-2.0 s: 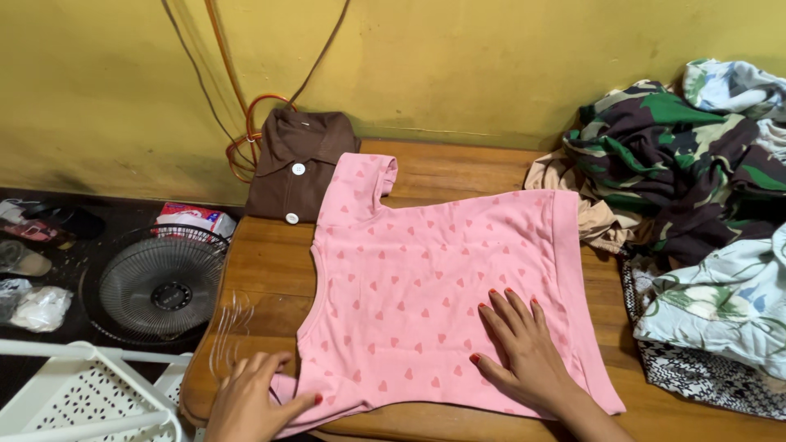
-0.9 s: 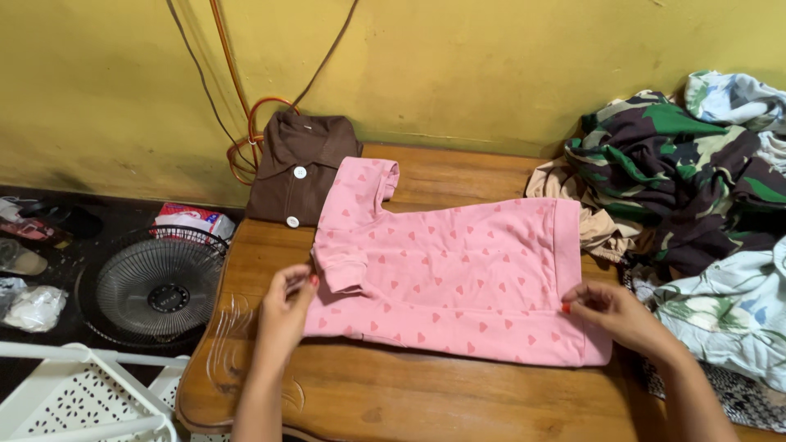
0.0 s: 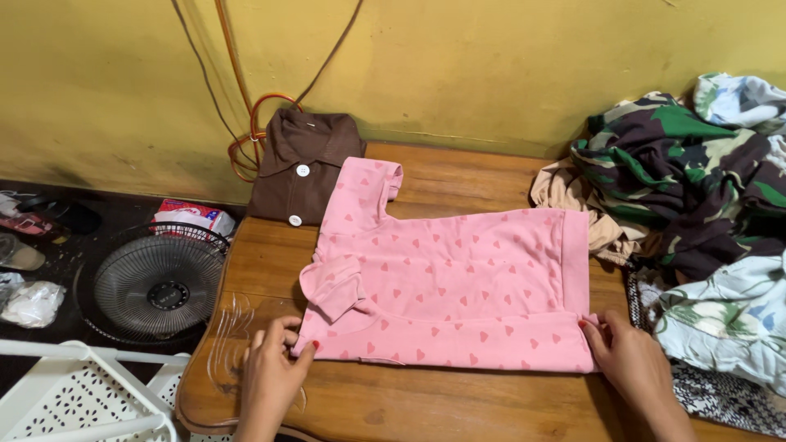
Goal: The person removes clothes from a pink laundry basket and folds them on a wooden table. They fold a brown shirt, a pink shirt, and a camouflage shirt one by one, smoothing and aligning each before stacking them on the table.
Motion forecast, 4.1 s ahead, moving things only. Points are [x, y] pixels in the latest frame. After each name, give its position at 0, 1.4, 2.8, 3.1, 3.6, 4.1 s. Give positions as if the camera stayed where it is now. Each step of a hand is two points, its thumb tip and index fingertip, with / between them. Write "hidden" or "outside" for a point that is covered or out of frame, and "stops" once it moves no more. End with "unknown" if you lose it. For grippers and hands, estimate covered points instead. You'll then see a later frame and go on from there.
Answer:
pink heart-print shirt: [448, 285] [447, 293] [453, 286] [450, 287] [454, 295] [448, 311]
left hand: [312, 344]/[298, 321] [330, 325]/[324, 309] [316, 330]/[321, 328] [319, 331]/[320, 326] [379, 357]/[369, 309] [347, 241]/[325, 215]
right hand: [588, 328]/[600, 325] [385, 210]/[372, 187] [444, 309]/[452, 283] [459, 307]/[461, 279] [419, 343]/[425, 297] [520, 243]/[518, 219]

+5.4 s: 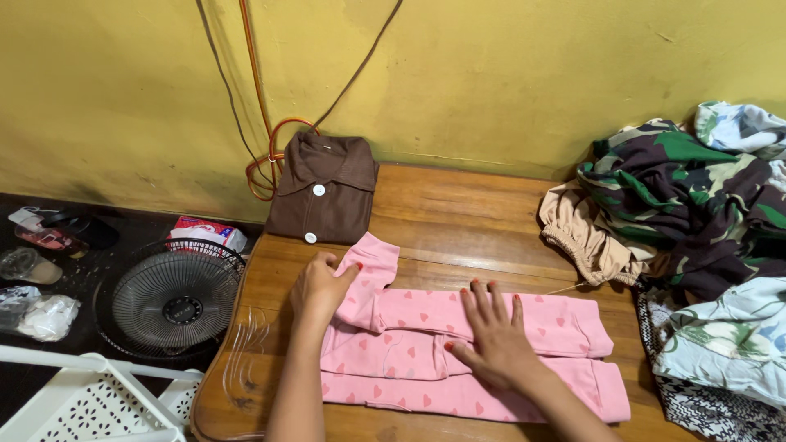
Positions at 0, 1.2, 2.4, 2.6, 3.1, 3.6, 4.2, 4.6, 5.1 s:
pink heart-print shirt: [457, 346] [466, 353] [460, 347] [448, 324] [439, 311] [431, 313] [407, 319] [465, 277] [497, 300]
left hand: [358, 269]/[335, 260] [363, 289]/[353, 292] [399, 324]/[371, 279] [383, 323]/[354, 280] [333, 406]/[337, 381] [352, 375]/[321, 339] [308, 351]/[313, 331] [477, 330]/[445, 272] [473, 295]/[441, 253]
right hand: [453, 339]/[470, 284] [408, 366]/[407, 355] [411, 369]/[427, 311] [409, 349]/[412, 297] [394, 362]/[390, 297] [343, 365]/[328, 331] [406, 307]/[414, 270] [505, 274]/[446, 248] [581, 282]/[524, 261]

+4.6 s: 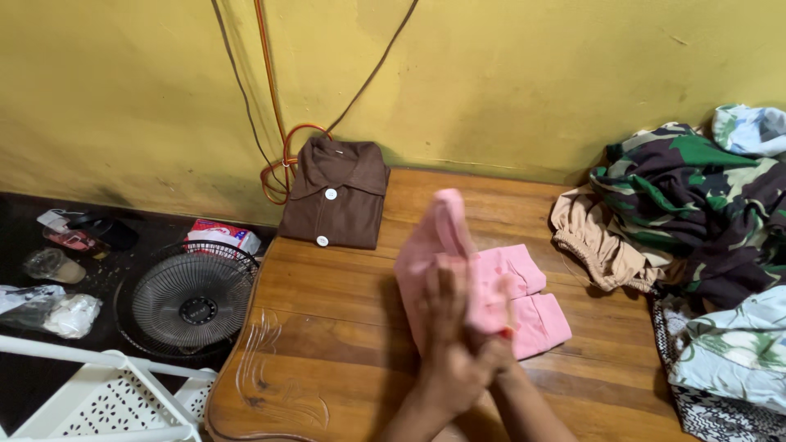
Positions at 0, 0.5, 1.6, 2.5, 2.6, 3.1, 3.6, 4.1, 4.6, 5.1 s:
pink heart-print shirt: [473, 282] [506, 305] [499, 310] [485, 277] [493, 270] [492, 282] [488, 301] [469, 308] [406, 256] [338, 184]
left hand: [485, 335]/[453, 277] [481, 301]/[450, 258] [458, 308]/[434, 268] [432, 288]/[419, 291] [449, 288]/[446, 273] [458, 300]/[429, 274] [451, 302]/[437, 300] [435, 297]/[419, 251] [368, 249]/[360, 204] [301, 174]/[287, 146]
right hand: [513, 280]/[454, 253] [591, 289]/[533, 266] [466, 292]/[476, 263] [477, 276]/[498, 242] [473, 290]/[500, 256] [504, 300]/[552, 272] [520, 297]/[525, 301] [508, 296]/[499, 298] [448, 247]/[443, 248] [371, 169]/[367, 171]

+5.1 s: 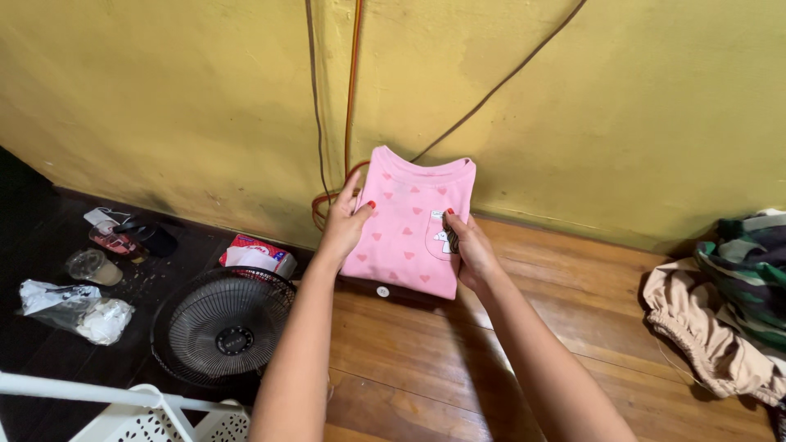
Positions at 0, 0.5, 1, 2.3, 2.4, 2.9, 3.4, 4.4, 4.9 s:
camouflage shirt: [749, 270] [749, 270] [749, 270] [749, 270] [749, 270] [749, 270] [742, 282] [571, 301] [586, 340]
left hand: [371, 210]/[358, 178] [366, 200]/[359, 207] [405, 212]/[397, 191] [426, 265]/[419, 235] [449, 284]/[443, 252] [632, 395]/[626, 353] [652, 416]/[647, 364] [426, 311]/[456, 300] [520, 328]/[515, 303]
right hand: [447, 213]/[440, 214] [439, 226]/[437, 217] [444, 206]/[435, 215] [436, 279]/[444, 246] [458, 293]/[466, 259] [675, 364]/[703, 337] [738, 361]/[777, 341] [732, 395]/[766, 401] [766, 415]/outside

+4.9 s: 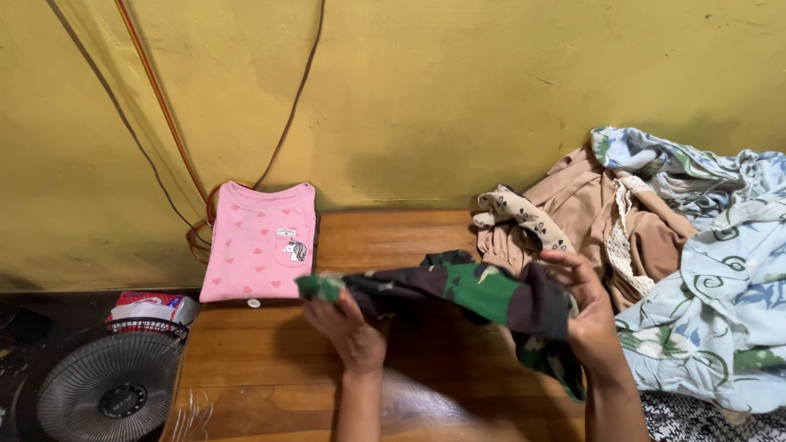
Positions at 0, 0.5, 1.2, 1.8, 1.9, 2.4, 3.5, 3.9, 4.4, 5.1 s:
camouflage shirt: [461, 295] [426, 318] [423, 347] [413, 335] [408, 342] [409, 357] [417, 355] [418, 368] stops
left hand: [368, 296]/[349, 274] [328, 297]/[302, 271] [322, 314]/[288, 266] outside/[379, 434] [373, 436]/[367, 423] [400, 429]/[382, 329] [401, 361]/[367, 296] [381, 402]/[375, 308] [392, 313]/[380, 276] [374, 330]/[353, 290]
right hand: [528, 304]/[539, 257] [516, 318]/[522, 284] [534, 333]/[543, 312] [466, 303]/[479, 279] [469, 296]/[482, 277] [506, 285]/[518, 246] [493, 303]/[496, 279] [476, 315]/[486, 294] [507, 278]/[500, 271] [476, 332]/[484, 301]

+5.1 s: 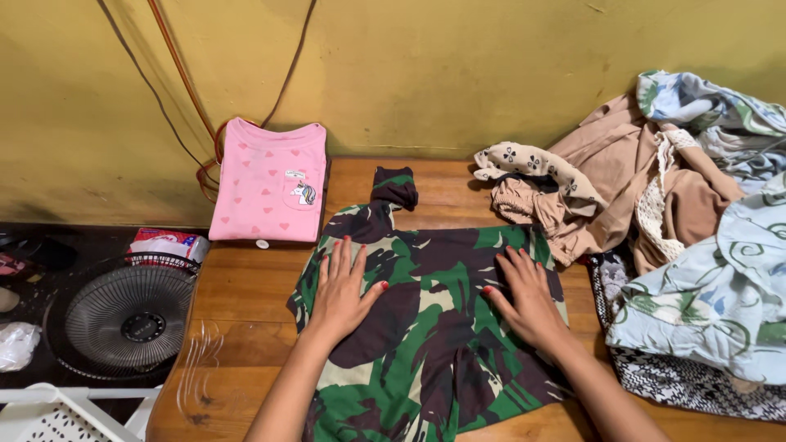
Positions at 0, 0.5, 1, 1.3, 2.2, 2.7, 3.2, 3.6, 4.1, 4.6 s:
camouflage shirt: [427, 322] [429, 322] [430, 319] [431, 312] [436, 296] [434, 296] [435, 301] [428, 305] [432, 305] [436, 302]
left hand: [386, 285]/[366, 245] outside/[453, 405] outside/[426, 427] [348, 418]/[350, 409] [333, 344]/[326, 338] [337, 355]/[323, 335] [335, 350]/[326, 355] [333, 350]/[324, 356] [327, 345]/[317, 342] [319, 355]/[318, 341]
right hand: [490, 292]/[501, 261] [536, 388]/[536, 368] [556, 418]/[539, 399] [575, 406]/[562, 395] [562, 350]/[568, 353] [538, 313]/[553, 296] [377, 331]/[367, 315] [453, 248]/[441, 233] [456, 213]/[458, 204] [546, 318]/[535, 314]

